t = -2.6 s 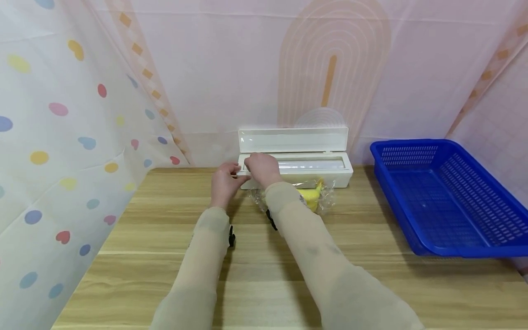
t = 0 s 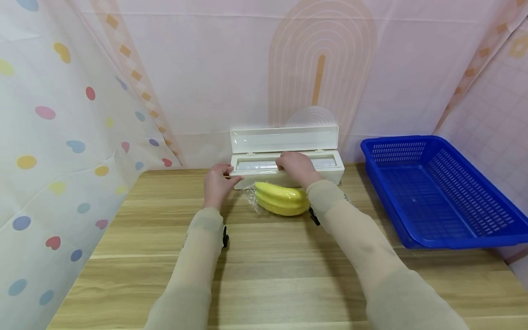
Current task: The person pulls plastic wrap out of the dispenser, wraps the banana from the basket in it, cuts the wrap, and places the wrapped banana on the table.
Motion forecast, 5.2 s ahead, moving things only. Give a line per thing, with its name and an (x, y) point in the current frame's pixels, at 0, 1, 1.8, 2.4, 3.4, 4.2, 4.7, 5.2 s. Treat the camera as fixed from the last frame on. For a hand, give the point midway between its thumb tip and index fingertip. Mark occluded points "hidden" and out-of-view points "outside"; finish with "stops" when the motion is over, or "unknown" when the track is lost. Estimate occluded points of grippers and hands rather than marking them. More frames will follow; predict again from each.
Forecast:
right hand: (271, 170) (274, 169) (291, 169) (302, 168) (326, 167) (327, 168) (320, 170) (315, 178)

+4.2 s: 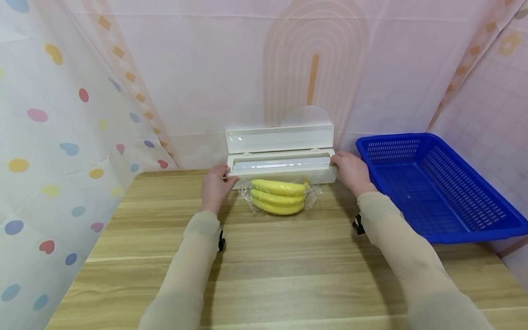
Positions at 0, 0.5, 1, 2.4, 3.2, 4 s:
left hand: (223, 176) (225, 174) (227, 178) (226, 187) (222, 191) (224, 183)
right hand: (323, 167) (316, 169) (311, 177) (314, 193) (316, 199) (308, 186)

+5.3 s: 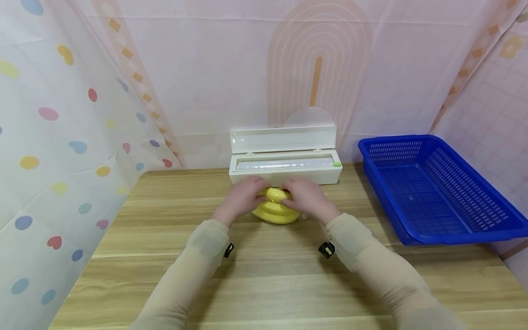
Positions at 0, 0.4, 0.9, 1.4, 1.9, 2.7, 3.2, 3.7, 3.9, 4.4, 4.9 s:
bunch of yellow bananas: (276, 207) (277, 210) (282, 218) (292, 222) (295, 227) (301, 233) stops
clear plastic wrap sheet: (276, 205) (277, 208) (283, 215) (292, 219) (295, 226) (302, 235) (307, 236) stops
left hand: (257, 193) (255, 196) (259, 210) (270, 233) (280, 225) (266, 212) (267, 208) (278, 199) (279, 198) (282, 204) (283, 214)
right hand: (269, 197) (271, 200) (277, 213) (286, 222) (293, 222) (303, 221) (310, 211) (303, 199) (301, 198) (299, 201) (297, 207)

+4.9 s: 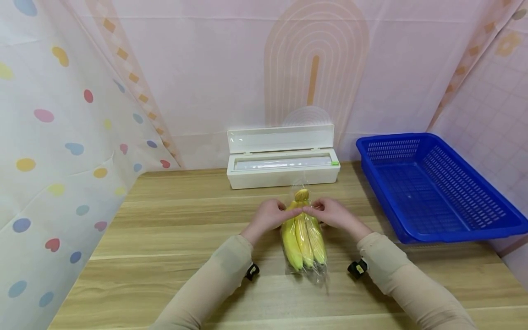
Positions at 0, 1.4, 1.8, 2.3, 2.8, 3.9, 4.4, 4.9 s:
right hand: (296, 207) (296, 205) (296, 205) (296, 205) (297, 204) (294, 207) (303, 196) (296, 204)

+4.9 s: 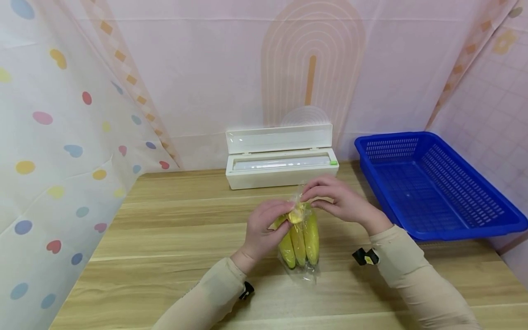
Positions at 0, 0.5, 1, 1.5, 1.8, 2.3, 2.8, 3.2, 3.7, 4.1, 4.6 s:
right hand: (294, 203) (303, 194) (291, 202) (297, 198) (298, 212) (290, 204) (288, 199) (298, 217) (290, 217) stops

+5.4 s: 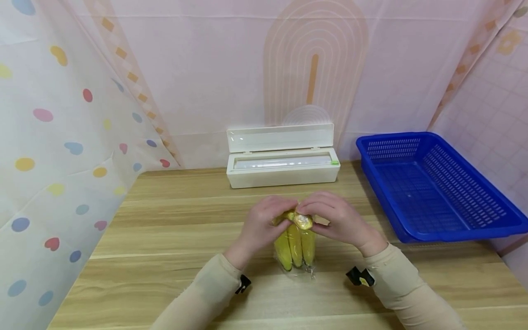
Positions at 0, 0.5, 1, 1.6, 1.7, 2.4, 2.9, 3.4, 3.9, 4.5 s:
bunch of yellow bananas: (295, 240) (295, 241) (295, 240) (296, 238) (295, 238) (298, 236) (291, 236) (285, 229) (282, 225) (287, 223)
clear plastic wrap sheet: (297, 242) (297, 242) (297, 241) (297, 240) (297, 240) (299, 238) (293, 237) (289, 229) (285, 225) (289, 222)
left hand: (283, 210) (282, 209) (280, 209) (287, 217) (288, 219) (285, 214) (266, 205) (253, 199) (247, 198) (247, 196)
right hand: (289, 217) (289, 217) (291, 217) (291, 215) (292, 215) (292, 213) (292, 204) (296, 210) (295, 220) (299, 213)

